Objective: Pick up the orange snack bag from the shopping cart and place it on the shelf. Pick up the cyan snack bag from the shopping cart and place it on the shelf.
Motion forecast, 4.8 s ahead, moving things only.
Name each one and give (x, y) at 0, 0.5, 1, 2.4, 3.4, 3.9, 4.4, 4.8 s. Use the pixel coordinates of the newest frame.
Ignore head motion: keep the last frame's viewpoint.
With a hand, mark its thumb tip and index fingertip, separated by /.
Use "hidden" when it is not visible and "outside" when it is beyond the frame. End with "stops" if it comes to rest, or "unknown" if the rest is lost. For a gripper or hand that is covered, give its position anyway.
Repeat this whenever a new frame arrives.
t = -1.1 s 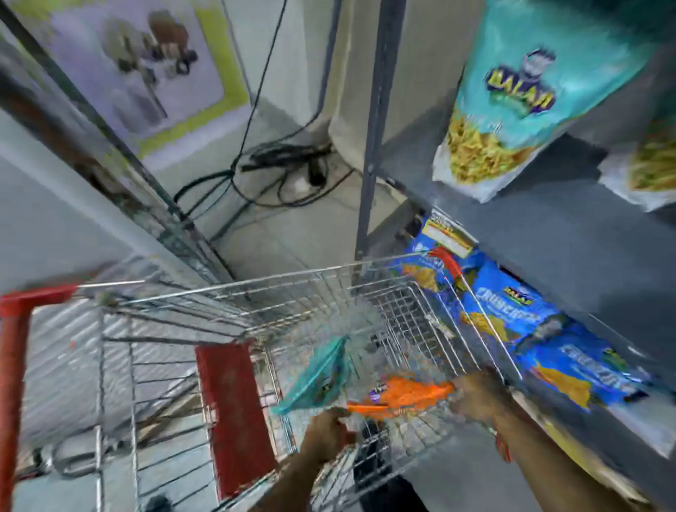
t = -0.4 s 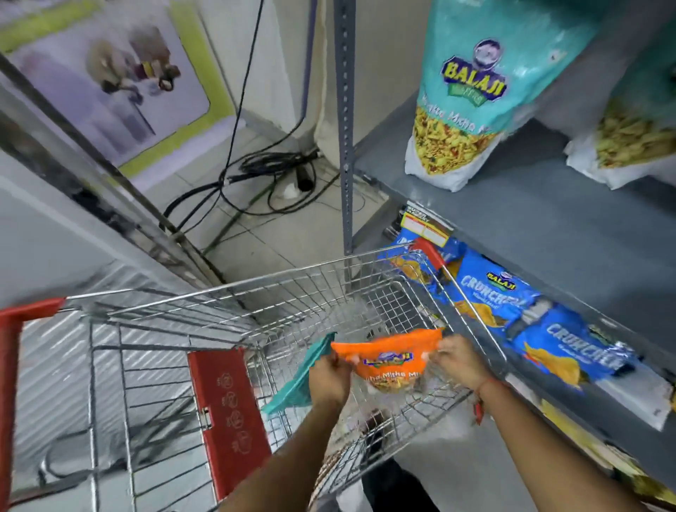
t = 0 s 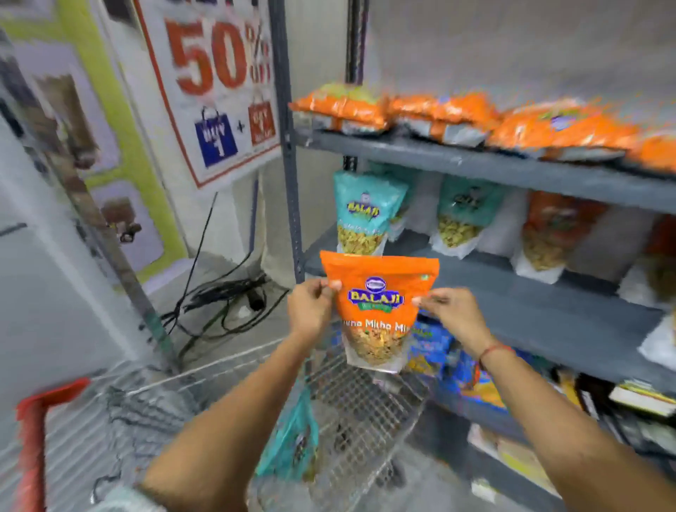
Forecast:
orange Balaji snack pouch: (377, 310) (496, 205) (517, 268) (555, 279) hidden hidden (569, 279) (569, 279)
cyan Balaji snack pouch: (293, 441) hidden hidden hidden (291, 432) (290, 417) (353, 316) (441, 206)
left hand: (338, 284)/(338, 296) (465, 117)/(455, 132) (510, 209)/(498, 219) (482, 232)/(475, 231) (288, 480)/(275, 485) (279, 449)/(266, 451) (322, 316)/(322, 317) (405, 161)/(396, 172)
right hand: (413, 300)/(422, 313) (609, 154)/(601, 170) (608, 244)/(608, 254) (591, 215)/(603, 221) (318, 417)/(305, 409) (314, 408)/(308, 402) (380, 297)/(386, 306) (500, 176)/(498, 183)

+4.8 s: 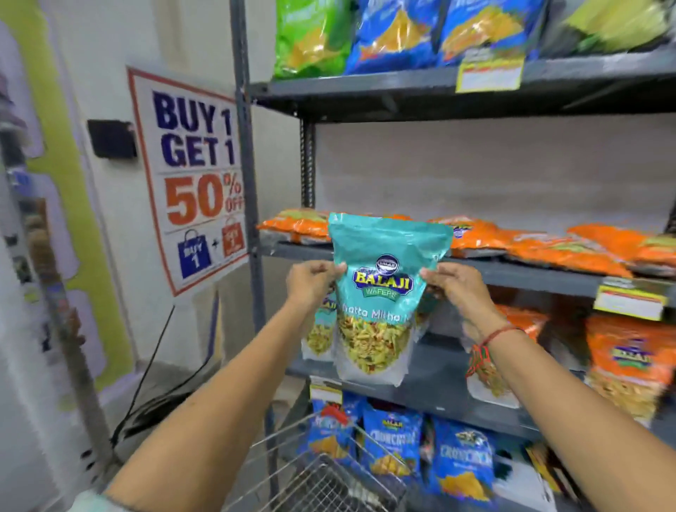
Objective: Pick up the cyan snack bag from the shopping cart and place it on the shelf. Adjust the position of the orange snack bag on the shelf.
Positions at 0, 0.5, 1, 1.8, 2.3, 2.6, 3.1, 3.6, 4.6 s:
orange Balaji snack pouch: (507, 356) (507, 356) (507, 356) (507, 356) (507, 356) (507, 356) (507, 356) (492, 354) (486, 354)
cyan Balaji snack pouch: (381, 298) (399, 313) (403, 329) (413, 337) (408, 336) stops
left hand: (349, 267)/(344, 274) (367, 278)/(366, 286) (379, 310)/(379, 316) (406, 360)/(389, 350) (394, 363)/(382, 350) (404, 355)/(398, 348) (477, 382)/(466, 369) (484, 383)/(471, 371) (601, 413)/(577, 399)
right hand: (417, 274)/(417, 278) (436, 286)/(435, 294) (430, 312)/(428, 317) (418, 375)/(423, 352) (407, 371)/(413, 354) (421, 374)/(437, 351) (520, 392)/(533, 381) (506, 394)/(510, 379) (628, 420)/(650, 412)

